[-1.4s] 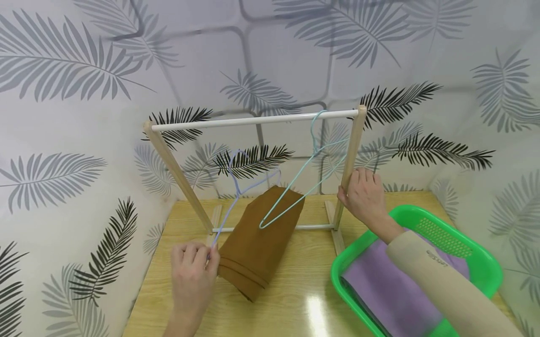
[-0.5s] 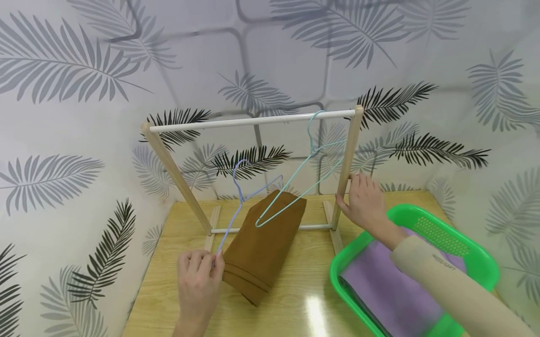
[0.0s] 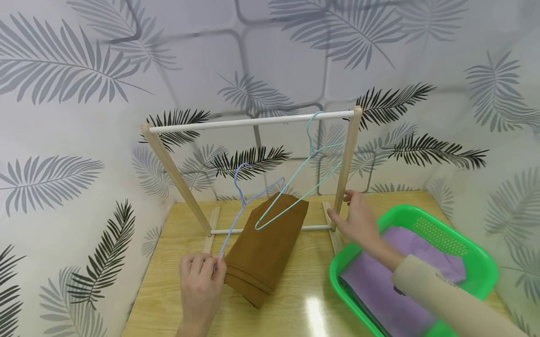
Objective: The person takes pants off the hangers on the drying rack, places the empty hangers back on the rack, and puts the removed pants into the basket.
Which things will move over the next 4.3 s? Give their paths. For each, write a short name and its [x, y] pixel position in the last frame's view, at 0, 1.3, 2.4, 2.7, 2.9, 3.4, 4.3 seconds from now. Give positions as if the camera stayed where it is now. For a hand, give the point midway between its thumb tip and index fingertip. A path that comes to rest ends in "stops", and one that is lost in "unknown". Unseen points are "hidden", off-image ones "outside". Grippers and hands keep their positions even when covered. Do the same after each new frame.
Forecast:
brown folded pants: [265, 248] [266, 248] [271, 248] [272, 248] [273, 248] [276, 249] [280, 253]
left hand: [224, 254] [225, 255] [230, 256] [231, 256] stops
right hand: [333, 198] [306, 228] [291, 230] [289, 226] [288, 225] [289, 225] [295, 228]

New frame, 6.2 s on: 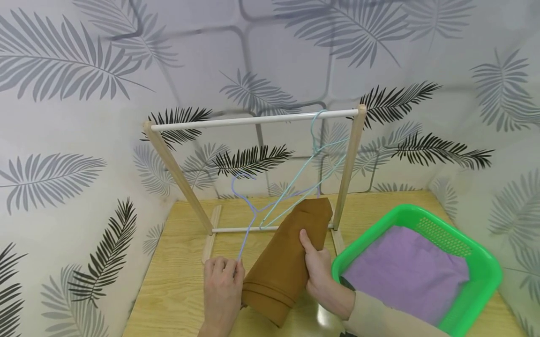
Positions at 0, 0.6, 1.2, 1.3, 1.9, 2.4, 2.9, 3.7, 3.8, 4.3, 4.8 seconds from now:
brown folded pants: [287, 260] [293, 259] [297, 257] [298, 257] [306, 249] [309, 245] [306, 255] [309, 250] [309, 247] [308, 248] [322, 253]
lavender-blue wire hanger: [256, 216] [257, 218] [257, 220] [257, 221] [258, 222] [259, 225] [262, 231] [263, 233] [264, 233] [261, 232] [250, 231]
left hand: [243, 260] [243, 263] [244, 264] [244, 264] [243, 265] [245, 269] [247, 273] [246, 274] [247, 274] [243, 273] [236, 270]
right hand: [301, 229] [309, 226] [314, 221] [316, 219] [325, 212] [328, 209] [324, 217] [327, 210] [327, 208] [327, 207] [338, 209]

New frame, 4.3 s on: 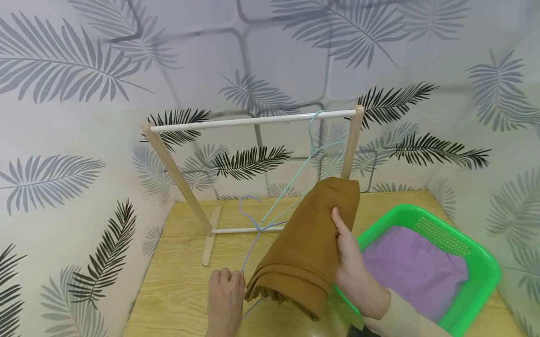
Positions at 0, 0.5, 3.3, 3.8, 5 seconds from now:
brown folded pants: [307, 248] [320, 253] hidden [395, 238] [399, 249]
lavender-blue wire hanger: [260, 232] [249, 231] [245, 230] stops
left hand: [243, 274] [235, 270] stops
right hand: [325, 207] [336, 209] unknown

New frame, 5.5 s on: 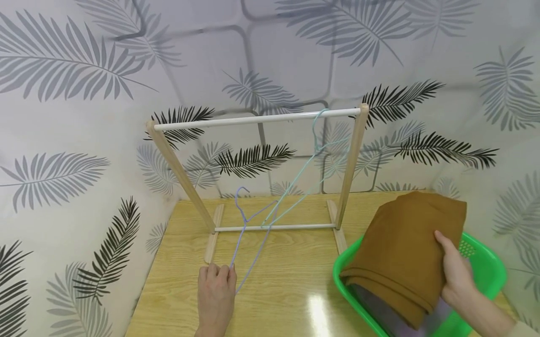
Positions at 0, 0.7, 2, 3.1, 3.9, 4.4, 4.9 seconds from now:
brown folded pants: [405, 256] [406, 262] [409, 268] [404, 269] stops
right hand: [423, 228] [426, 239] [443, 265] [432, 228] [395, 209] [370, 234] [372, 241]

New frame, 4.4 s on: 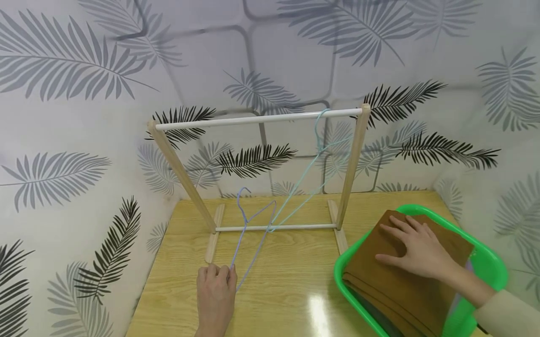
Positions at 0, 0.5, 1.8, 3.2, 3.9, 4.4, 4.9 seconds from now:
right hand: [372, 235] [373, 241] [376, 250] [376, 252] [385, 246] [392, 277] [391, 286]

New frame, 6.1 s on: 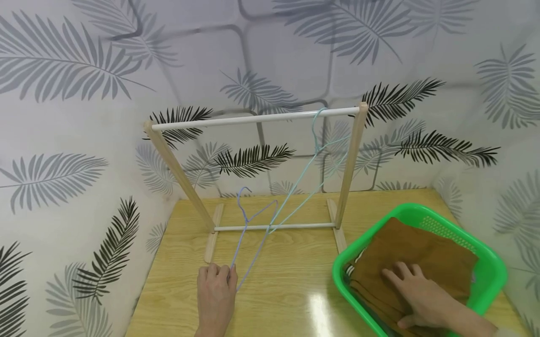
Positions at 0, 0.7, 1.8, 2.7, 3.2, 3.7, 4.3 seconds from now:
right hand: [380, 288] [381, 286] [404, 241] [401, 247] stops

